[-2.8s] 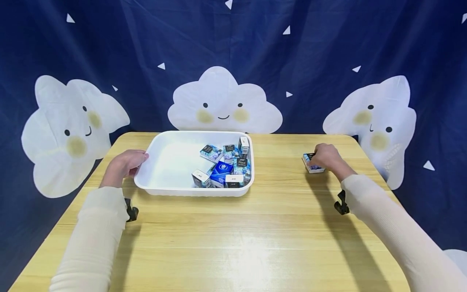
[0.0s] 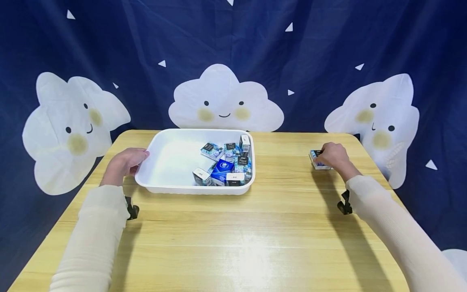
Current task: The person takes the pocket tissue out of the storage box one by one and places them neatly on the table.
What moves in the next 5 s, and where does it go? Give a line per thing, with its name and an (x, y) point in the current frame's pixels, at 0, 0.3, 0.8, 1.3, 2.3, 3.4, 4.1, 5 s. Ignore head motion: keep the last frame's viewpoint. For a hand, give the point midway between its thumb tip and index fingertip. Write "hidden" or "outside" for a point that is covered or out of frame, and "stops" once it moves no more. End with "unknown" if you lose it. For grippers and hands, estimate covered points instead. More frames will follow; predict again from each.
right hand: (319, 159) (318, 159) (307, 150) (284, 149) (256, 143) (238, 142) (237, 141) (243, 140)

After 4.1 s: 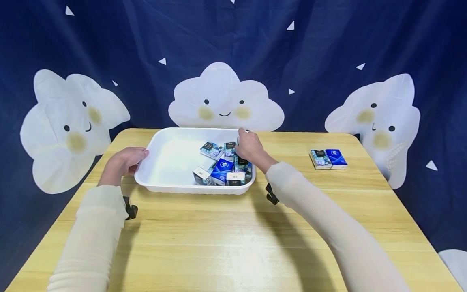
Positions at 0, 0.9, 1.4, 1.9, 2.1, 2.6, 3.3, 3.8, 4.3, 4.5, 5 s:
light blue floral tissue pack: hidden (244, 142) (255, 136) (276, 144) (281, 148) (291, 158) (295, 171) (293, 173) (292, 174) (295, 172) (300, 165)
right hand: (237, 141) (243, 140) (259, 129) (279, 135) (283, 139) (291, 148) (299, 162) (296, 164) (287, 175) (291, 170) (294, 162)

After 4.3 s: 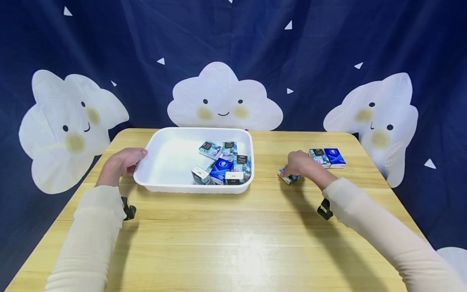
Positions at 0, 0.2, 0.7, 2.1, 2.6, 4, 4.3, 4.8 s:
light blue floral tissue pack: (290, 174) (293, 171) (298, 165) (304, 159) stops
right hand: (286, 174) (289, 169) (292, 161) (298, 154) (299, 154) (263, 138) (251, 138) (235, 142)

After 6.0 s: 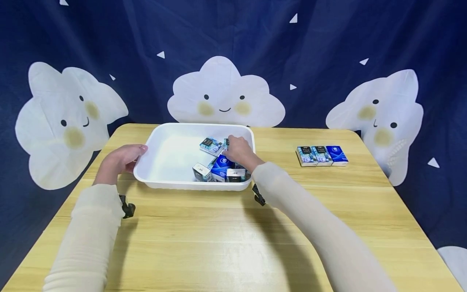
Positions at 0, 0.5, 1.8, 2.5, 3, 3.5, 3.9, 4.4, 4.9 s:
light blue floral tissue pack: (228, 145) (228, 146) (229, 146) (230, 144) (234, 140) (257, 133) (270, 142) (280, 159) (282, 161)
right hand: (225, 147) (224, 148) (229, 146) (232, 144) (236, 141) (262, 135) (274, 144) (283, 157) (286, 161)

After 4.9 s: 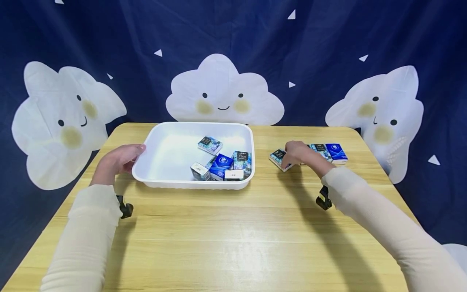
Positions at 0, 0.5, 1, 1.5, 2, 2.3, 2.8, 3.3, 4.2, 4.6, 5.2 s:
light blue floral tissue pack: (281, 160) (280, 161) (282, 161) (286, 160) (291, 156) stops
right hand: (285, 160) (279, 162) (280, 162) (282, 157) (286, 154) (287, 152) (289, 151) (289, 151) (289, 152) (291, 146) (285, 142)

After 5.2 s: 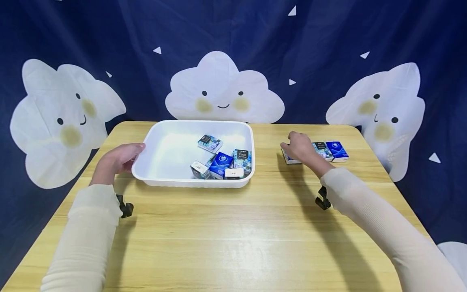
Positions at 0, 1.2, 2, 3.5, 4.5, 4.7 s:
right hand: (285, 140) (261, 137) (240, 143) (211, 143) (207, 144) (207, 145)

